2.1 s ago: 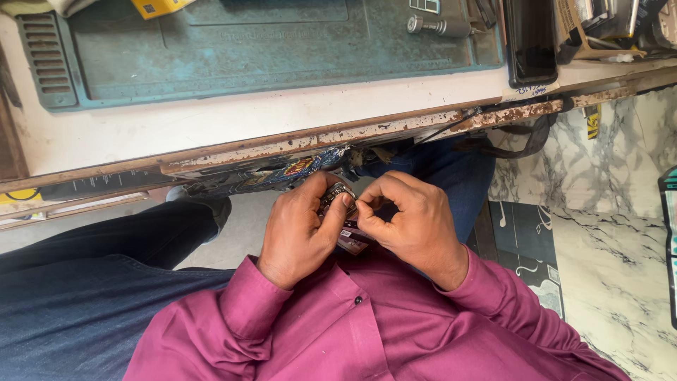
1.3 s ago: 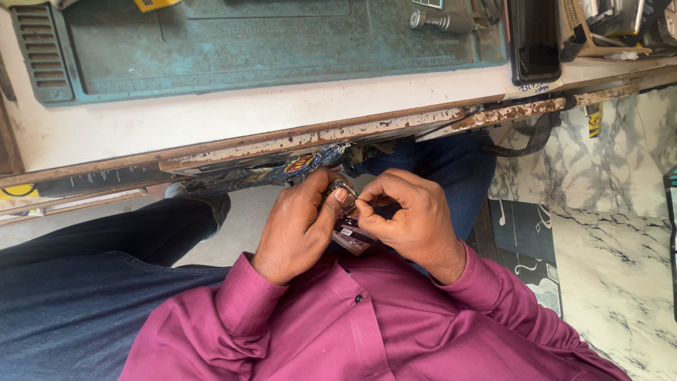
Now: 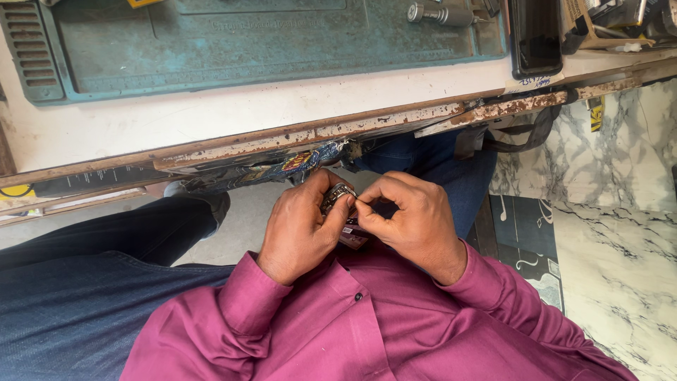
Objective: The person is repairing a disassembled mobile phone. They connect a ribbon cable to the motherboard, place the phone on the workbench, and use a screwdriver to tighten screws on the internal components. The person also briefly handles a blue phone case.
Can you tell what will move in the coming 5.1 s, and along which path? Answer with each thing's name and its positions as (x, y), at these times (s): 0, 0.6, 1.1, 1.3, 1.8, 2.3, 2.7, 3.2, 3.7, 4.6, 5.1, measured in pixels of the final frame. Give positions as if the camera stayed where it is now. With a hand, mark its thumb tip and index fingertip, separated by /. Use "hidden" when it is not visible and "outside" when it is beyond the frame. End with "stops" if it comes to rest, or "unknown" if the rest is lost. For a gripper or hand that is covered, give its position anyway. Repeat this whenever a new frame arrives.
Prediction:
disassembled phone with exposed motherboard: (348, 218) (346, 215) (350, 220) (352, 218) (356, 216) stops
left hand: (350, 197)/(339, 193) (341, 195)/(336, 193) (341, 195)/(337, 196) (350, 198)/(345, 195) (357, 207)/(354, 193) (356, 206)/(352, 197) (358, 206)/(354, 196) (359, 212)/(355, 199) (360, 213)/(354, 200) (360, 213)/(355, 202) (358, 201)/(356, 190)
right hand: (357, 206)/(367, 200) (355, 207)/(361, 193) (355, 205)/(353, 192) (356, 203)/(356, 195) (365, 201)/(372, 195) (367, 200)/(371, 195) (369, 201)/(373, 196) (371, 206)/(373, 198) (373, 208)/(374, 198) (371, 208)/(378, 200) (369, 198)/(374, 191)

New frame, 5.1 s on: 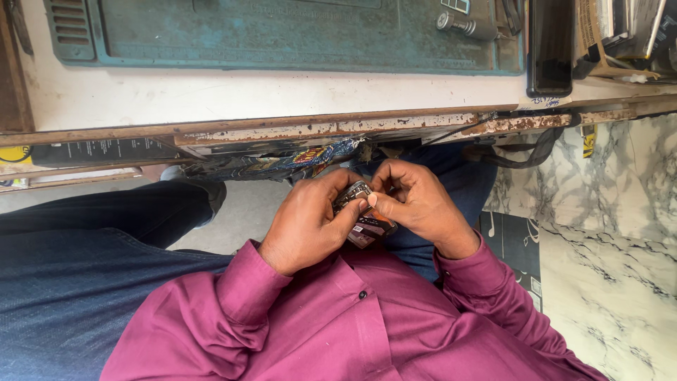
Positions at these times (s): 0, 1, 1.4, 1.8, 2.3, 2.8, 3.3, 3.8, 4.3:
disassembled phone with exposed motherboard: (363, 215) (350, 217) (356, 223) (360, 223) (362, 226) stops
left hand: (364, 200)/(363, 189) (335, 178)/(336, 179) (345, 187)/(346, 187) (356, 190)/(351, 190) (362, 192)/(350, 191) (366, 195)/(357, 196) (367, 197)/(356, 197) (369, 200)/(355, 201) (365, 194)/(353, 198)
right hand: (372, 200)/(377, 194) (379, 218)/(363, 197) (368, 208)/(380, 216) (378, 207)/(380, 207) (379, 211)/(389, 207) (380, 210)/(395, 209) (381, 210)/(400, 210) (383, 209)/(386, 204) (379, 206)/(384, 200)

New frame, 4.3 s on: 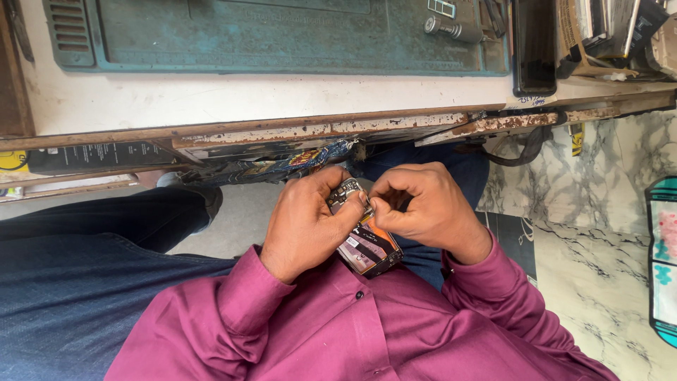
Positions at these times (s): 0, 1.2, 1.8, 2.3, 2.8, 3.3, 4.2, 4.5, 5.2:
disassembled phone with exposed motherboard: (362, 228) (359, 222) (369, 178) (361, 180) (363, 184) (366, 187) (369, 187) (366, 186) (360, 192)
left hand: (360, 195)/(348, 199) (355, 187)/(346, 185) (357, 196)/(354, 160) (352, 192)/(353, 167) (346, 184)/(354, 175) (348, 187)/(354, 177) (352, 193)/(355, 178) (349, 189)/(354, 173) (342, 184)/(352, 177)
right hand: (374, 206)/(379, 200) (372, 200)/(362, 193) (400, 169)/(396, 156) (371, 180)/(372, 151) (367, 190)/(369, 155) (374, 189)/(375, 153) (371, 180)/(366, 160) (372, 180)/(368, 153) (367, 189)/(362, 158)

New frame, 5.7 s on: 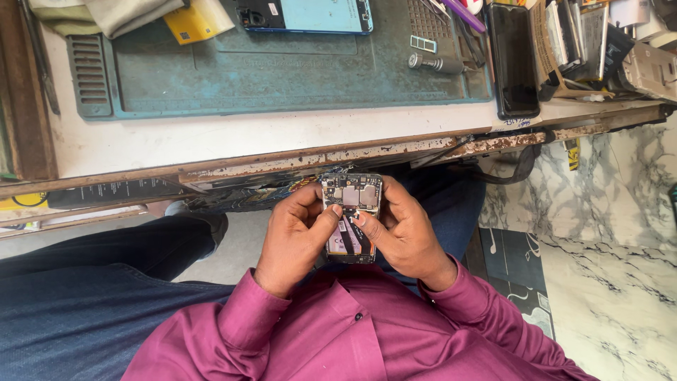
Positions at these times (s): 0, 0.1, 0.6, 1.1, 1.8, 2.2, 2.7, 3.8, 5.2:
disassembled phone with exposed motherboard: (351, 217) (351, 217) (351, 218) (350, 218) (348, 216) (345, 219) (342, 217) (339, 224) (336, 225)
left hand: (340, 208)/(345, 203) (339, 210)/(345, 204) (340, 210)/(344, 206) (339, 208)/(343, 205) (338, 207)/(339, 203) (341, 208)/(343, 199) (336, 203)/(339, 197) (324, 215)/(338, 203) (331, 216)/(340, 200)
right hand: (359, 217)/(355, 186) (359, 218)/(355, 185) (360, 217)/(355, 188) (359, 217)/(353, 186) (359, 228)/(354, 185) (354, 227)/(349, 185) (353, 222)/(347, 185) (350, 229)/(341, 191) (348, 231)/(337, 192)

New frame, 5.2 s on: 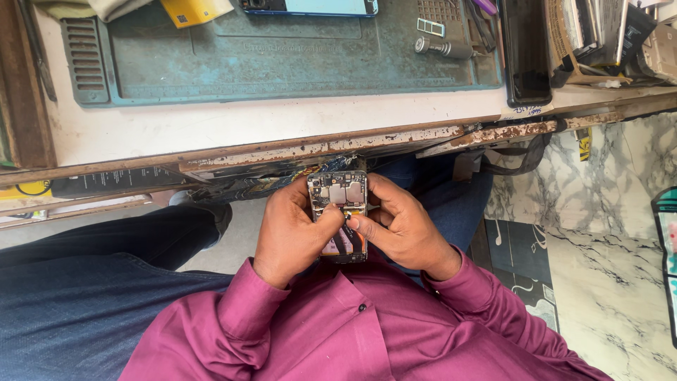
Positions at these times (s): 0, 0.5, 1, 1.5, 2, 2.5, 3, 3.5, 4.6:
disassembled phone with exposed motherboard: (340, 216) (344, 213) (350, 210) (352, 212) (355, 212) (356, 210) (358, 207) (357, 201) (362, 198)
left hand: (335, 206)/(344, 190) (335, 202)/(342, 184) (346, 206)/(347, 184) (351, 208)/(351, 186) (354, 210)/(352, 190) (355, 208)/(353, 194) (359, 208)/(351, 197) (356, 205)/(345, 188) (359, 210)/(354, 184)
right hand: (351, 222)/(341, 182) (359, 215)/(350, 174) (363, 208)/(353, 173) (364, 205)/(356, 176) (366, 203)/(357, 183) (372, 204)/(359, 179) (370, 198)/(360, 183) (374, 199)/(363, 159) (375, 194)/(370, 179)

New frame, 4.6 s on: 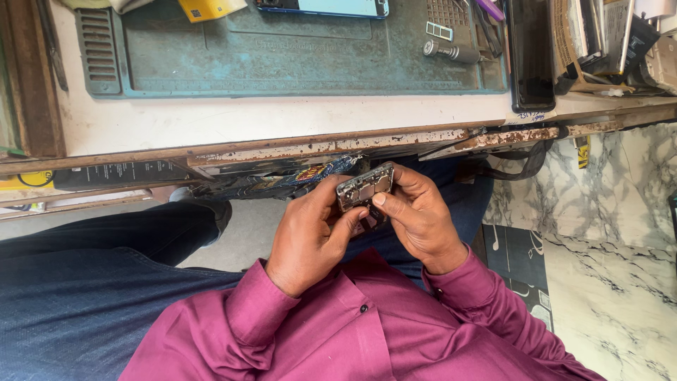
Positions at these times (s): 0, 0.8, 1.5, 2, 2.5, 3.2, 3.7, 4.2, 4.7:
disassembled phone with exposed motherboard: (365, 199) (359, 206) (352, 207) (353, 209) (330, 178) (346, 91) (339, 65) stops
left hand: (362, 211)/(357, 185) (347, 202)/(352, 183) (339, 202)/(350, 185) (352, 202)/(353, 189) (317, 175)/(314, 164) (271, 135)/(257, 87) (240, 88)/(236, 56) (239, 67)/(232, 46) (259, 80)/(249, 63)
right hand: (377, 196)/(373, 180) (372, 199)/(368, 170) (365, 206)/(361, 178) (368, 202)/(360, 176) (338, 229)/(364, 152) (369, 142)/(371, 59) (360, 107)/(355, 29) (360, 94)/(364, 17) (261, 38)/outside

